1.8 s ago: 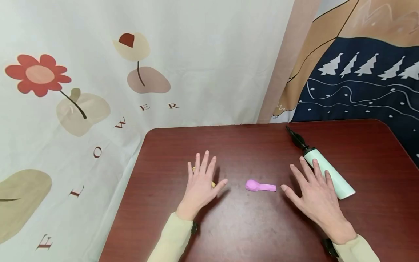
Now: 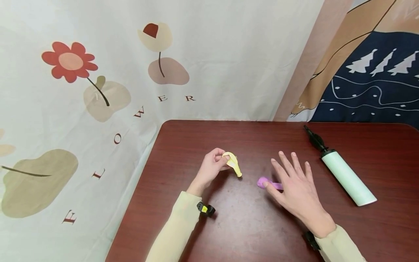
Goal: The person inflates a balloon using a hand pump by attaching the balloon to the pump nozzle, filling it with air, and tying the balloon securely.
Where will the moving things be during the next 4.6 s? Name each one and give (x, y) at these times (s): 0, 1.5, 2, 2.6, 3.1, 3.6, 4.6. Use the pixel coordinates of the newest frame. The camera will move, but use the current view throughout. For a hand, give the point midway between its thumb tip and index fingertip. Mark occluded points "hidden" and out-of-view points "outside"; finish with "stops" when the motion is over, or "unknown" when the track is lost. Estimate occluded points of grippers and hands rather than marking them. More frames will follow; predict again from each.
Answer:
yellow balloon: (232, 162) (254, 153) (260, 157) (254, 149) (253, 148) (253, 145) (245, 145)
left hand: (223, 158) (240, 148) (244, 158) (250, 148) (245, 144) (244, 143) (237, 142)
right hand: (263, 173) (253, 161) (253, 155) (255, 159) (271, 160) (326, 164) (339, 172)

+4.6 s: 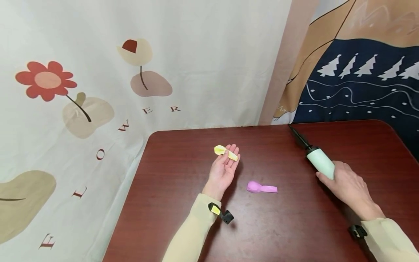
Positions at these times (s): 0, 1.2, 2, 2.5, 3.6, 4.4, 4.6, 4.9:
yellow balloon: (223, 151) (219, 145) (225, 147) (222, 147) (224, 141) (228, 135) stops
mint green and black hand pump: (323, 164) (280, 183) (275, 182) (272, 181) (260, 178) (262, 175) (265, 172) (267, 171)
left hand: (223, 148) (218, 141) (226, 144) (228, 146) (226, 145) (226, 148) (225, 148) (228, 145)
right hand: (321, 170) (283, 194) (277, 192) (274, 191) (260, 187) (262, 182) (268, 182) (271, 180)

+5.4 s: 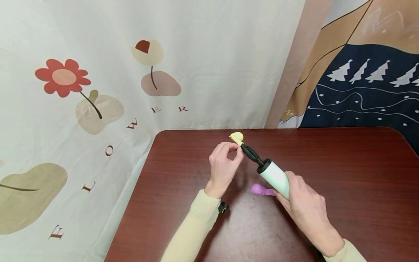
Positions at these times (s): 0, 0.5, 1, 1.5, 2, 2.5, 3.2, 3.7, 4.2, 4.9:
yellow balloon: (237, 138) (233, 135) (231, 135) (234, 136) (230, 138) (227, 138) (206, 129) (186, 128) (205, 131) (183, 126)
mint green and black hand pump: (272, 174) (271, 175) (272, 174) (272, 173) (266, 176) (265, 176) (256, 179) (254, 184) (252, 183) (251, 189)
left hand: (233, 148) (234, 151) (236, 141) (241, 143) (239, 145) (234, 143) (219, 142) (197, 135) (219, 140) (197, 136)
right hand: (275, 183) (274, 182) (275, 181) (273, 181) (267, 181) (267, 185) (259, 190) (268, 205) (255, 198) (262, 211)

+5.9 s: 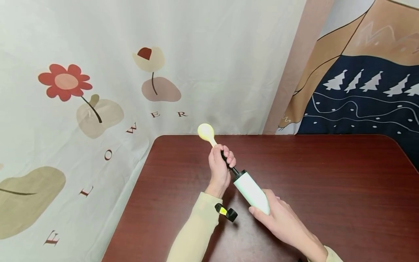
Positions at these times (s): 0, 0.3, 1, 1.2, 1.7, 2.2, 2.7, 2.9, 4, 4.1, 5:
yellow balloon: (206, 132) (188, 130) (200, 139) (203, 140) (206, 138) (198, 131) (210, 129) (213, 133) (199, 129) (203, 131) (190, 128)
mint green and black hand pump: (246, 185) (249, 193) (242, 191) (240, 184) (238, 181) (239, 183) (248, 184) (250, 185) (244, 185) (243, 184) (246, 191)
left hand: (217, 149) (200, 143) (209, 153) (215, 155) (216, 153) (206, 143) (214, 144) (217, 147) (205, 141) (208, 144) (197, 139)
right hand: (248, 201) (257, 214) (247, 208) (242, 201) (239, 197) (244, 200) (252, 201) (251, 199) (250, 204) (246, 200) (255, 211)

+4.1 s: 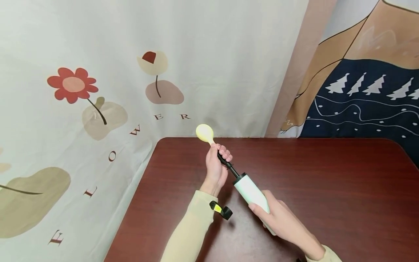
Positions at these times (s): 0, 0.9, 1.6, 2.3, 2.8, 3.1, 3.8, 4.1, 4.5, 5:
yellow balloon: (205, 133) (193, 130) (199, 134) (183, 132) (199, 136) (203, 136) (192, 133) (214, 136) (208, 138) (189, 133)
mint green and black hand pump: (245, 186) (248, 193) (241, 177) (250, 189) (244, 186) (241, 182) (251, 193) (248, 184) (246, 185) (251, 194)
left hand: (211, 145) (199, 141) (209, 146) (193, 141) (207, 148) (211, 149) (202, 144) (220, 152) (215, 151) (197, 145)
right hand: (247, 202) (257, 214) (244, 192) (260, 210) (248, 202) (241, 196) (260, 213) (248, 201) (247, 200) (263, 219)

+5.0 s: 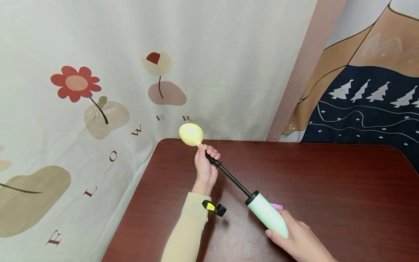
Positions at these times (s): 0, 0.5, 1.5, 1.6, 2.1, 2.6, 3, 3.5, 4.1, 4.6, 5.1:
yellow balloon: (191, 135) (209, 139) (191, 133) (187, 133) (212, 136) (204, 134) (189, 131) (200, 134) (207, 137) (195, 135) (209, 136)
mint green and black hand pump: (252, 198) (245, 188) (250, 196) (251, 197) (245, 186) (245, 187) (250, 195) (248, 192) (244, 187) (251, 197) (251, 192)
left hand: (199, 147) (216, 154) (198, 146) (197, 145) (217, 153) (211, 148) (197, 144) (207, 148) (213, 152) (202, 148) (219, 153)
right hand: (263, 223) (245, 205) (261, 218) (263, 219) (245, 202) (247, 204) (263, 218) (253, 210) (245, 203) (261, 220) (253, 210)

